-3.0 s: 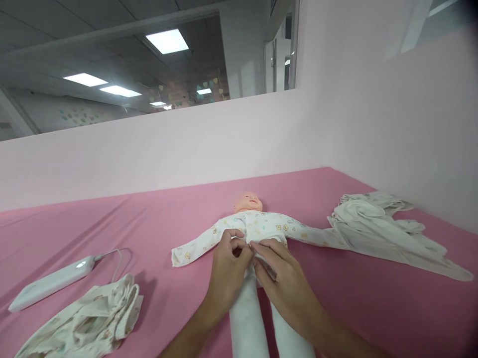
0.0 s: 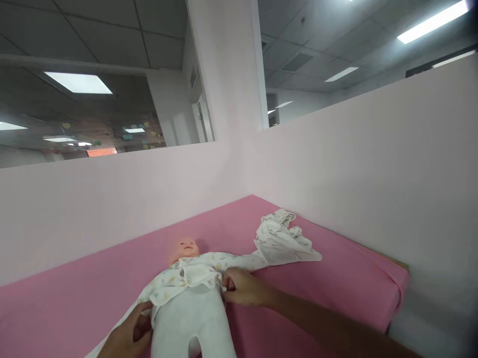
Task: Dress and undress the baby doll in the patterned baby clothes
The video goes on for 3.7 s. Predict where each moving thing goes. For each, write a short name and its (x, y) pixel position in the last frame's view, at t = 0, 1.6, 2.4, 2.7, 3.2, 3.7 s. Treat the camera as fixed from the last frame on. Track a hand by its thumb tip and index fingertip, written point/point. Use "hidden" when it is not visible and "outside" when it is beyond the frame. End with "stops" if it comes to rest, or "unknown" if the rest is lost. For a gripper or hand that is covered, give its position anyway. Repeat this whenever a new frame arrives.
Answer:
patterned baby pants: hidden outside (141, 350) (155, 345) (146, 357) (169, 316)
patterned baby shirt: (188, 274) (181, 298) stops
left hand: (153, 318)/(154, 308) outside (33, 315)/(49, 314) (77, 281)/(91, 239) (114, 296)/(107, 283) (111, 268)/(85, 284)

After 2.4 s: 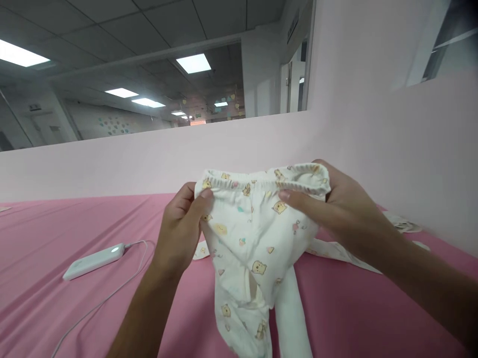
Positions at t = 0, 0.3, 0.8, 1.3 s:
patterned baby pants: (252, 244) (265, 245) (278, 243) (300, 227)
left hand: (213, 193)/(214, 197) (228, 185)/(228, 165) (266, 197)/(260, 187) (267, 177)/(247, 183)
right hand: (283, 192)/(288, 188) (305, 200)/(296, 172) (328, 182)/(351, 193) (333, 135)/(346, 138)

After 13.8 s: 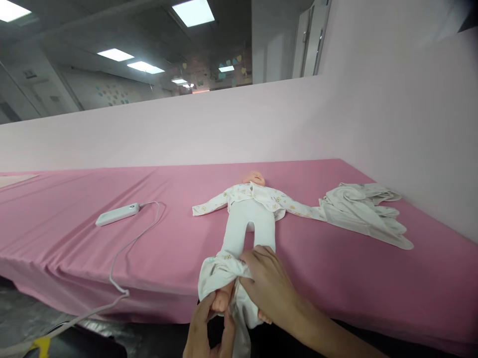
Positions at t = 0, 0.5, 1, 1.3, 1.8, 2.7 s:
patterned baby pants: (226, 276) (226, 282) (230, 273) (238, 285) (245, 300) (251, 285)
left hand: (221, 309)/(214, 296) (223, 307)/(217, 294) (220, 295)/(216, 260) (214, 282)/(214, 253) (260, 277)/(254, 266) (236, 238)/(241, 234)
right hand: (252, 275)/(240, 270) (252, 313)/(241, 275) (248, 264)/(237, 247) (248, 258)/(243, 234) (270, 346)/(257, 339) (338, 336)/(354, 357)

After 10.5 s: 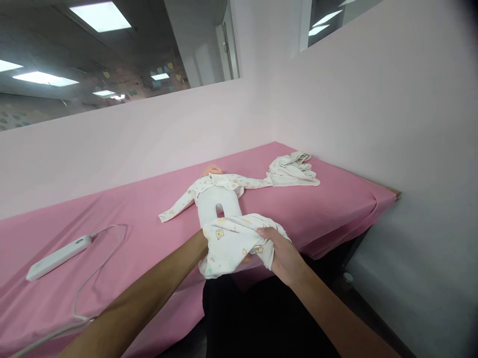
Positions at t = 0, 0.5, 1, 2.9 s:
patterned baby pants: (235, 243) (230, 241) (230, 249) (242, 268)
right hand: (255, 229)/(247, 225) (257, 225)/(252, 221) (236, 233)/(232, 223) (263, 251)/(260, 240)

